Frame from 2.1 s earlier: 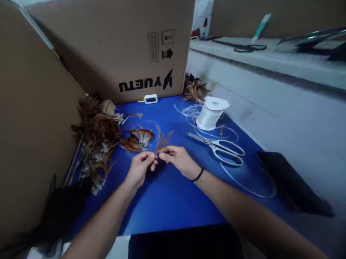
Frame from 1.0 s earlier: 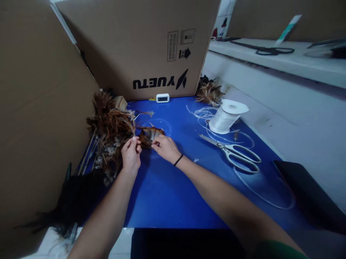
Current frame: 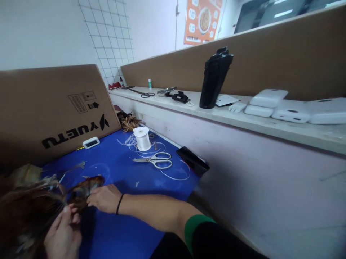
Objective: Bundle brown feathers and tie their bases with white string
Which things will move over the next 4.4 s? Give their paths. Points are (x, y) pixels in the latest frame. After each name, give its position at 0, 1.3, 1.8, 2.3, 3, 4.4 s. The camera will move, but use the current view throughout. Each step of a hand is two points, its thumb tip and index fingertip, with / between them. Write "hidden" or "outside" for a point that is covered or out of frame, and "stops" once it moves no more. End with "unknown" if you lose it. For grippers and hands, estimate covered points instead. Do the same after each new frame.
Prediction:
small bunch of brown feathers: (62, 196) (100, 182) (109, 171) (115, 172) stops
left hand: (76, 204)/(75, 206) (102, 190)/(106, 191) (112, 180)/(115, 181) (116, 181)/(119, 184) (117, 182)/(120, 185) (117, 181)/(121, 187)
right hand: (88, 205)/(90, 205) (107, 177)/(111, 176) (118, 170)/(121, 169) (118, 172)/(122, 171) (118, 172)/(121, 171) (119, 176)/(120, 175)

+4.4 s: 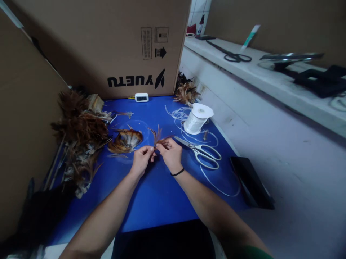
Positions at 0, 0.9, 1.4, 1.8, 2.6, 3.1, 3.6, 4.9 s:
small bunch of brown feathers: (157, 139) (157, 139) (114, 127) (101, 132) (135, 142) (141, 144) (141, 144) (137, 142)
left hand: (154, 147)/(155, 153) (153, 148)/(154, 154) (117, 138)/(119, 139) (104, 142)/(107, 143) (136, 151)/(138, 153) (141, 153)/(143, 155) (141, 153)/(143, 156) (137, 151)/(137, 155)
right hand: (158, 144)/(159, 143) (152, 147)/(152, 147) (142, 154)/(140, 154) (126, 157)/(126, 156) (144, 148)/(145, 146) (144, 148)/(144, 147) (145, 149)/(142, 149) (140, 152)/(139, 149)

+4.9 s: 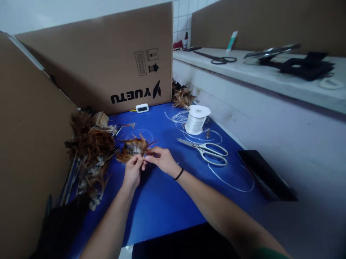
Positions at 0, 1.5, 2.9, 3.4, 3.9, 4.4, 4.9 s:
small bunch of brown feathers: (143, 148) (117, 143) (160, 152) (159, 153) (159, 152) (162, 147) (162, 147)
left hand: (143, 156)/(144, 161) (124, 150)/(125, 153) (158, 163)/(158, 167) (157, 162)/(157, 167) (158, 161)/(158, 166) (164, 155)/(164, 160) (164, 159)/(165, 163)
right hand: (146, 157)/(145, 154) (146, 156)/(144, 156) (161, 159)/(163, 159) (158, 159)/(160, 159) (159, 159)/(160, 158) (164, 155)/(167, 155) (163, 157)/(166, 156)

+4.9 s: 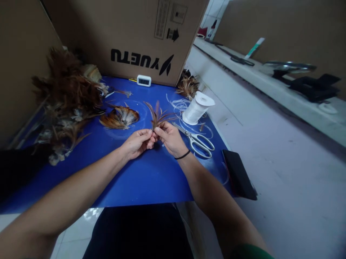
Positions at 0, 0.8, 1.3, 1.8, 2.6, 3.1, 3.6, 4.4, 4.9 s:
small bunch of brown feathers: (157, 119) (156, 121) (160, 124) (160, 126) (163, 128) (162, 128) (135, 107) (117, 99) (121, 97)
fan-shaped clump of brown feathers: (120, 117) (120, 117) (120, 117) (120, 117) (120, 117) (120, 117) (120, 117) (104, 110) (109, 112)
single thin brown feather: (123, 93) (123, 93) (123, 93) (123, 93) (123, 93) (123, 93) (123, 93) (123, 89) (140, 87)
left hand: (155, 132)/(154, 137) (153, 131)/(153, 138) (154, 132)/(154, 140) (156, 133)/(154, 139) (156, 133)/(155, 143) (155, 131)/(153, 141) (137, 115)/(138, 119) (119, 107)/(120, 108) (123, 107)/(124, 110)
right hand: (155, 129)/(158, 130) (153, 131)/(156, 128) (154, 131)/(153, 132) (153, 132)/(153, 134) (155, 131)/(156, 133) (154, 133)/(154, 132) (143, 108)/(142, 107) (129, 87)/(131, 87) (144, 96)/(145, 94)

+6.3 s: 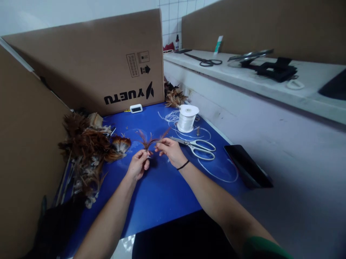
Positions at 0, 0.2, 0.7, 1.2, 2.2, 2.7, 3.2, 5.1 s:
small bunch of brown feathers: (146, 143) (152, 147) (156, 147) (155, 148) (149, 143) (149, 144) (153, 145) (151, 147)
brown feather duster with black tip: (72, 129) (72, 129) (72, 129) (72, 129) (72, 129) (72, 129) (72, 129) (30, 90)
left hand: (148, 152)/(148, 155) (150, 153)/(151, 158) (152, 154)/(152, 160) (152, 155)/(153, 160) (146, 153)/(148, 157) (146, 152)/(147, 156) (151, 153)/(152, 160) (59, 165)/(60, 165)
right hand: (157, 144)/(159, 144) (154, 147)/(155, 147) (155, 151)/(153, 150) (155, 152)/(153, 152) (154, 153)/(153, 151) (147, 156)/(147, 155) (150, 152)/(152, 157) (149, 155)/(153, 160)

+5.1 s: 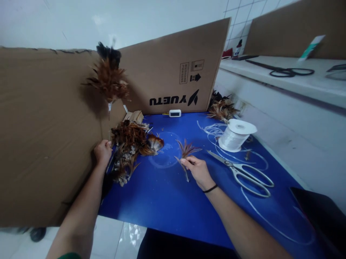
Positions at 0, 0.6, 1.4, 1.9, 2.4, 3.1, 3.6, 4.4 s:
brown feather duster with black tip: (109, 86) (110, 87) (112, 87) (114, 86) (116, 87) (120, 91) (123, 87) (132, 77)

